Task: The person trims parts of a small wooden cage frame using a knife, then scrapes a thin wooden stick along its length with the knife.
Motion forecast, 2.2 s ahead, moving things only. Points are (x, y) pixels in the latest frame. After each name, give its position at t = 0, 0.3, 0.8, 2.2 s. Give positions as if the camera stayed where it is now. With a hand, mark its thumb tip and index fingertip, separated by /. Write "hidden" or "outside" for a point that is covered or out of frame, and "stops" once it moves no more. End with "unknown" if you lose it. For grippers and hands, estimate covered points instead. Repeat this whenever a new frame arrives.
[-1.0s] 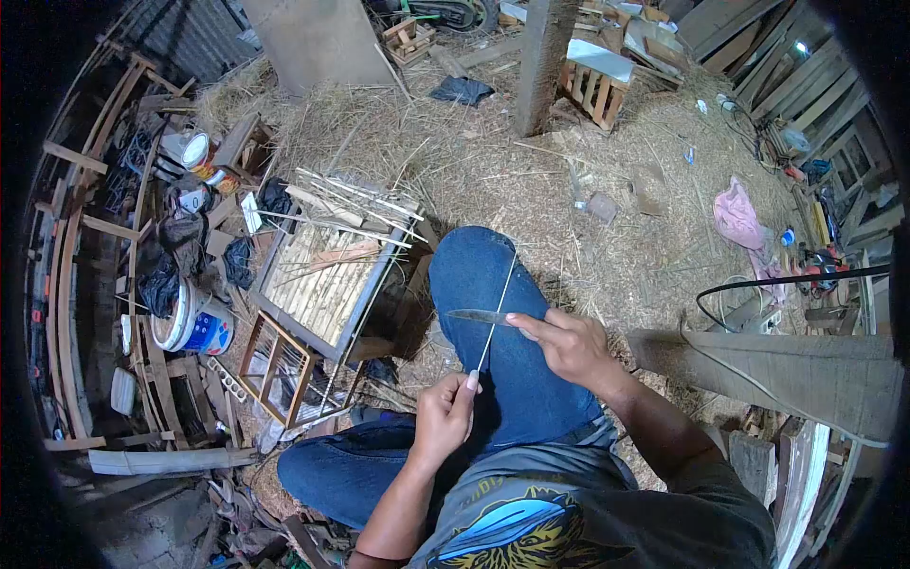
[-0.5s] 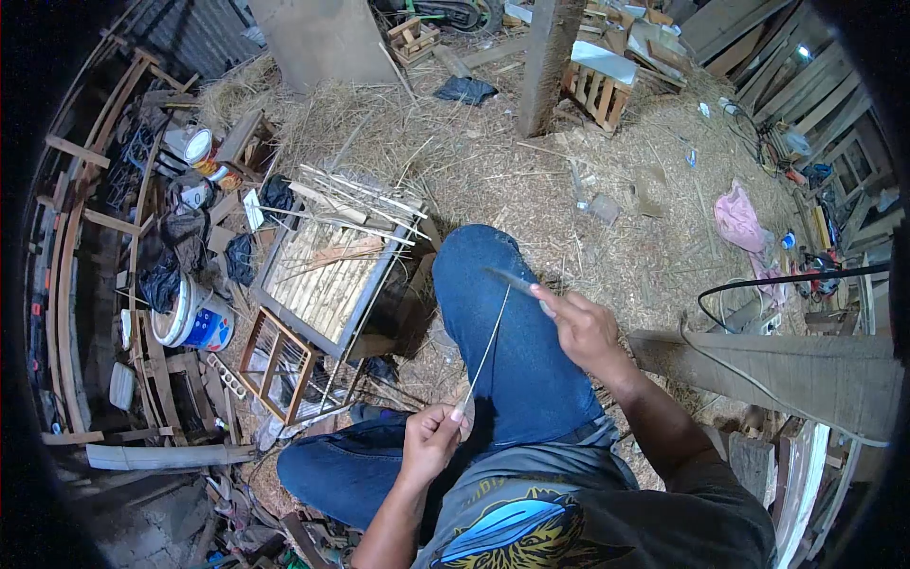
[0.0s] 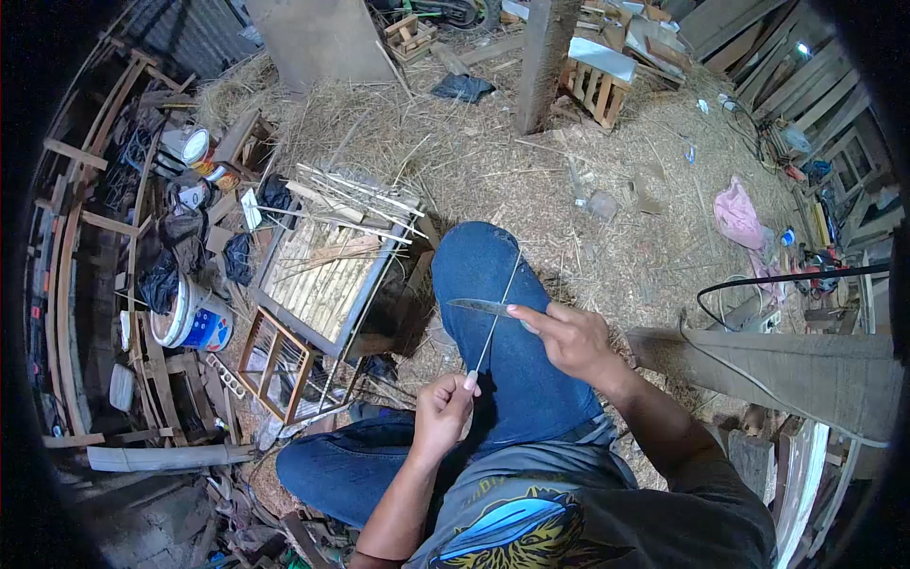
thin wooden stick: (495, 321) (482, 354) (492, 328) (493, 328)
left hand: (472, 377)/(477, 397) (453, 414)/(459, 430) (465, 388)/(471, 405) (469, 393)/(468, 403)

